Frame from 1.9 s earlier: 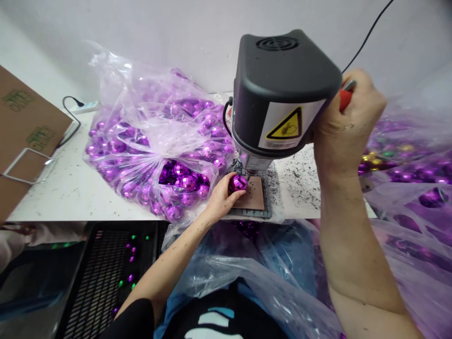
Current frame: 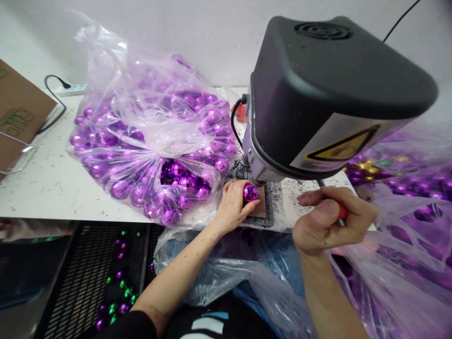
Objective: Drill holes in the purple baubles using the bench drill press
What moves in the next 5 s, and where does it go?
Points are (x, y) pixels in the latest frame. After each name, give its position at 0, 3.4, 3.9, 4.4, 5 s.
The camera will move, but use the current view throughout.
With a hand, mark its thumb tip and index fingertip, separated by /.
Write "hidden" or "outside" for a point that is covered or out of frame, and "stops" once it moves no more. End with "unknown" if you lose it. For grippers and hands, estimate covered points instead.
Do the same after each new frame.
purple bauble: hidden (231, 209) (241, 195) (249, 192) (249, 194)
drill press feed lever with red grip: (340, 210) hidden (399, 111) (401, 109) (376, 188)
left hand: (257, 200)/(251, 185) (239, 221)/(230, 197) (245, 202)/(239, 184) (254, 198)/(247, 183) (255, 199)/(249, 184)

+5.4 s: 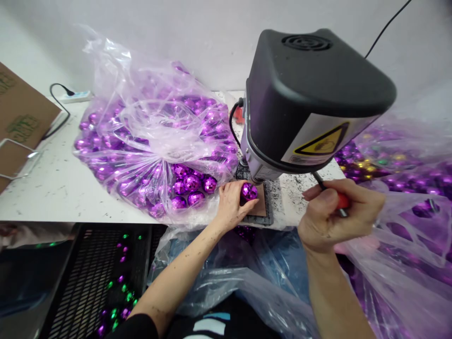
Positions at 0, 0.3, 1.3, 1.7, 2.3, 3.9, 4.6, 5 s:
purple bauble: hidden hidden hidden hidden hidden (191, 178) (238, 192) (248, 192)
drill press feed lever with red grip: (340, 200) (340, 200) (340, 202) hidden hidden (384, 116) (381, 109) (381, 109)
left hand: (256, 199)/(249, 185) (255, 199)/(249, 186) (256, 198)/(247, 186) (257, 198)/(248, 186) (256, 199)/(248, 184) (197, 185)/(191, 167) (245, 197)/(238, 183) (253, 198)/(246, 182)
right hand: (319, 188)/(322, 184) (317, 187)/(311, 187) (315, 190)/(309, 187) unknown

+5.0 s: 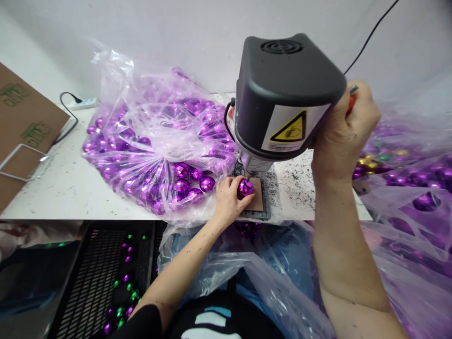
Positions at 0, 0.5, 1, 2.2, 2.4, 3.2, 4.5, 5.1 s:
purple bauble: (245, 188) (247, 188) (247, 189) (247, 188) (246, 187) (239, 226) hidden hidden
purple bauble: (207, 184) (207, 184) (207, 184) (207, 184) (207, 184) (207, 184) (236, 185) (246, 188)
drill press feed lever with red grip: (351, 102) (351, 103) (324, 187) (316, 193) (314, 195) (353, 121) (357, 119) (357, 119)
left hand: (250, 193)/(243, 178) (253, 194)/(246, 180) (253, 194)/(246, 180) (252, 194)/(246, 181) (252, 194)/(246, 180) (251, 236)/(244, 209) (241, 189)/(236, 176) (252, 194)/(246, 179)
right hand: (347, 80)/(335, 113) (345, 83)/(328, 115) (303, 181)/(308, 174) (294, 187)/(294, 176) (289, 188)/(291, 177) (349, 100)/(330, 122) (352, 92)/(329, 120) (353, 90)/(328, 120)

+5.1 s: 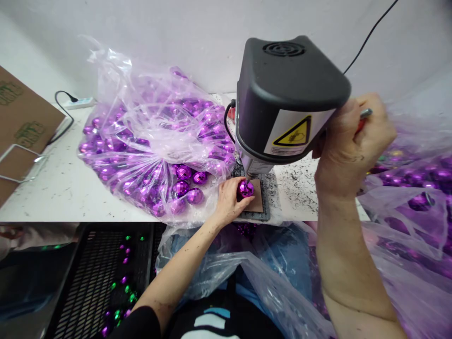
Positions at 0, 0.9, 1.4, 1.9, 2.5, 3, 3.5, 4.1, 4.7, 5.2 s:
purple bauble: (246, 189) (247, 190) (247, 190) (246, 189) (240, 230) hidden hidden hidden hidden hidden
purple bauble: (200, 177) (200, 177) (200, 177) (200, 177) (200, 177) (203, 181) (231, 193) (245, 190) stops
drill press feed lever with red grip: (360, 122) (321, 190) (318, 193) (325, 190) (354, 130) (356, 122) (353, 105) (354, 105) (356, 126) (324, 187)
left hand: (252, 195)/(246, 180) (253, 197)/(247, 182) (253, 197)/(247, 181) (253, 197)/(246, 181) (247, 229)/(242, 201) (211, 186)/(206, 173) (230, 187)/(230, 186) (252, 196)/(244, 179) stops
right hand: (357, 94)/(330, 123) (299, 182)/(301, 177) (298, 183)/(296, 180) (306, 177)/(301, 171) (356, 111)/(332, 123) (350, 105)/(330, 124) (351, 82)/(335, 117) (350, 82)/(334, 116) (343, 107)/(328, 128) (301, 181)/(309, 172)

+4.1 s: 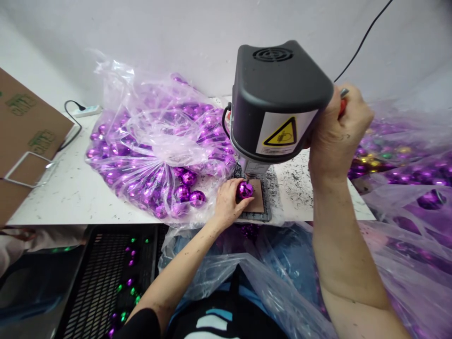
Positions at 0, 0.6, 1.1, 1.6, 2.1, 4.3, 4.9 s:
purple bauble: (197, 199) (197, 199) (197, 199) (197, 199) (197, 199) (242, 192) (246, 189)
drill press feed lever with red grip: (343, 105) (346, 125) (319, 185) (310, 193) (297, 195) (339, 106) (343, 110)
right hand: (335, 84)/(326, 116) (330, 108)/(321, 128) (297, 180)/(304, 171) (290, 187)/(291, 183) (288, 190)/(288, 184) (333, 84)/(327, 116) (334, 90)/(323, 116)

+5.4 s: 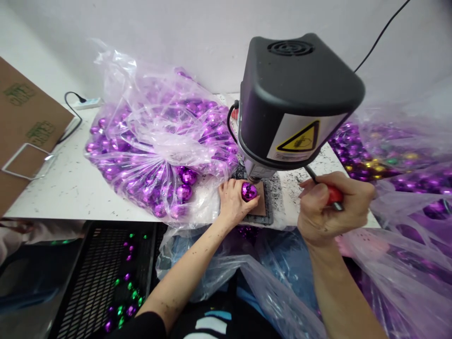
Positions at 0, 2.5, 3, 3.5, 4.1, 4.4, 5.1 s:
purple bauble: hidden (194, 209) (195, 209) (191, 197) (233, 192) (229, 190) (248, 191)
drill press feed lever with red grip: (333, 193) hidden hidden (362, 110) stops
left hand: (256, 196)/(247, 186) (179, 201)/(185, 204) (188, 203)/(198, 196) (199, 209)/(191, 187) (239, 194)/(235, 189) (237, 193)/(234, 186) (253, 195)/(248, 180)

